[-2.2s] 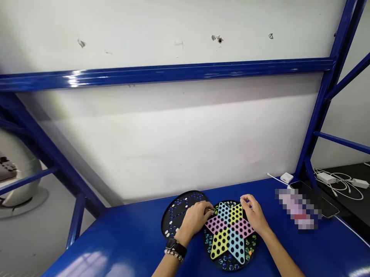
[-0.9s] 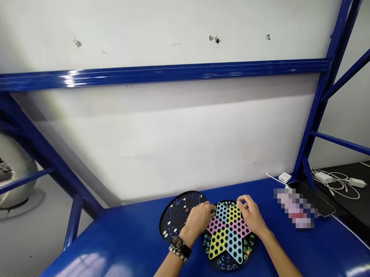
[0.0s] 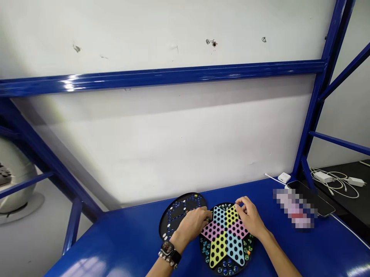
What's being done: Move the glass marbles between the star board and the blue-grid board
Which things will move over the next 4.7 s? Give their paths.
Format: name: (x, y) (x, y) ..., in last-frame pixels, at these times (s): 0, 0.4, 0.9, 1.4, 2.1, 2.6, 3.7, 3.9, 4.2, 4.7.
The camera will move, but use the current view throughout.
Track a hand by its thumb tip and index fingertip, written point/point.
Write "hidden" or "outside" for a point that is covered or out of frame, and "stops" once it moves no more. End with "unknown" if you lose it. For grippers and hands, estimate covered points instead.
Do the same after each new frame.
left hand: (203, 221)/(212, 221) (192, 210)/(195, 204) (208, 216)/(212, 215) (194, 206)/(195, 206) (224, 205)/(225, 207) (226, 203)/(224, 199) (225, 204)/(228, 203) (225, 206)/(229, 204) (226, 203)/(226, 202) (198, 206)/(200, 202)

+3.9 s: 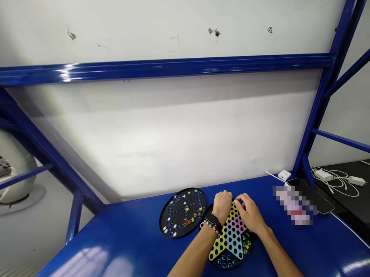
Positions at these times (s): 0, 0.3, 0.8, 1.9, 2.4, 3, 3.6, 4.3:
left hand: (225, 201)/(229, 200) (225, 198)/(225, 198) (198, 201)/(200, 197) (212, 195)/(211, 194) (205, 196)/(208, 193) (225, 201)/(230, 203) (195, 202)/(197, 199) (203, 239)/(207, 237)

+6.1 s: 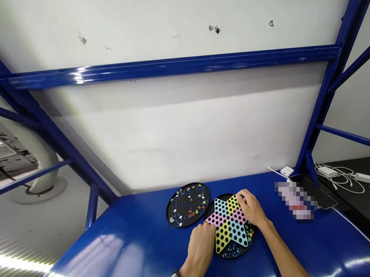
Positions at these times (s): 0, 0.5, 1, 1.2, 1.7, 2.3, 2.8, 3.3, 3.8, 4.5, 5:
left hand: (208, 236)/(211, 239) (200, 237)/(208, 239) (201, 241)/(206, 241) (200, 243)/(207, 244) (201, 232)/(208, 233) (180, 213)/(184, 209) (205, 234)/(210, 228) (203, 231)/(210, 232) (207, 231)/(211, 227) (207, 228)/(210, 224) (200, 217)/(202, 214)

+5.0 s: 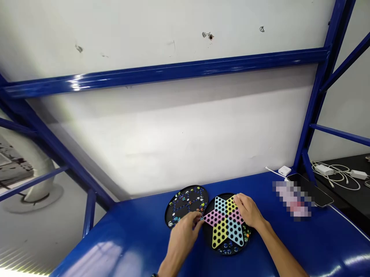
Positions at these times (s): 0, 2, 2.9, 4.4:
left hand: (200, 219)/(201, 216) (192, 216)/(195, 215) unknown

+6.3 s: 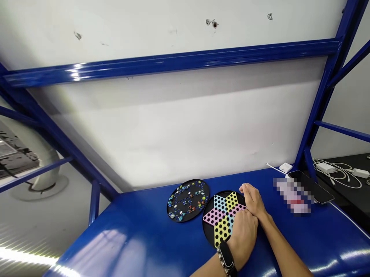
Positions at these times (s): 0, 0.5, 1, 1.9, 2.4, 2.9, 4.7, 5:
left hand: (249, 225)/(251, 227) (246, 224)/(247, 224) (245, 222)/(246, 221) (245, 220)/(248, 222) (246, 219)/(250, 221) (246, 214)/(250, 217) (244, 217)/(244, 224) unknown
right hand: (244, 185)/(241, 194) (245, 184)/(241, 193) (246, 183)/(242, 193) (248, 182)/(244, 191) (247, 182)/(244, 191) (251, 179)/(245, 190) (245, 183)/(242, 193) (246, 184)/(243, 193)

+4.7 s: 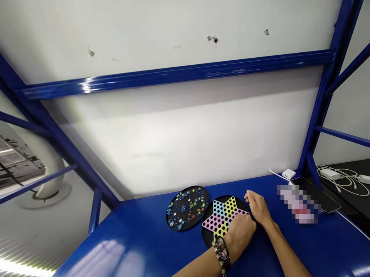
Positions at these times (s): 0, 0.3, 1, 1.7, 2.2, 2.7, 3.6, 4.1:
right hand: (248, 190)/(246, 201) (249, 190)/(246, 201) (249, 190)/(246, 201) (248, 190)/(245, 201) (247, 191)/(245, 203) (247, 191)/(244, 203) (246, 192)/(244, 203) (237, 211)/(237, 199)

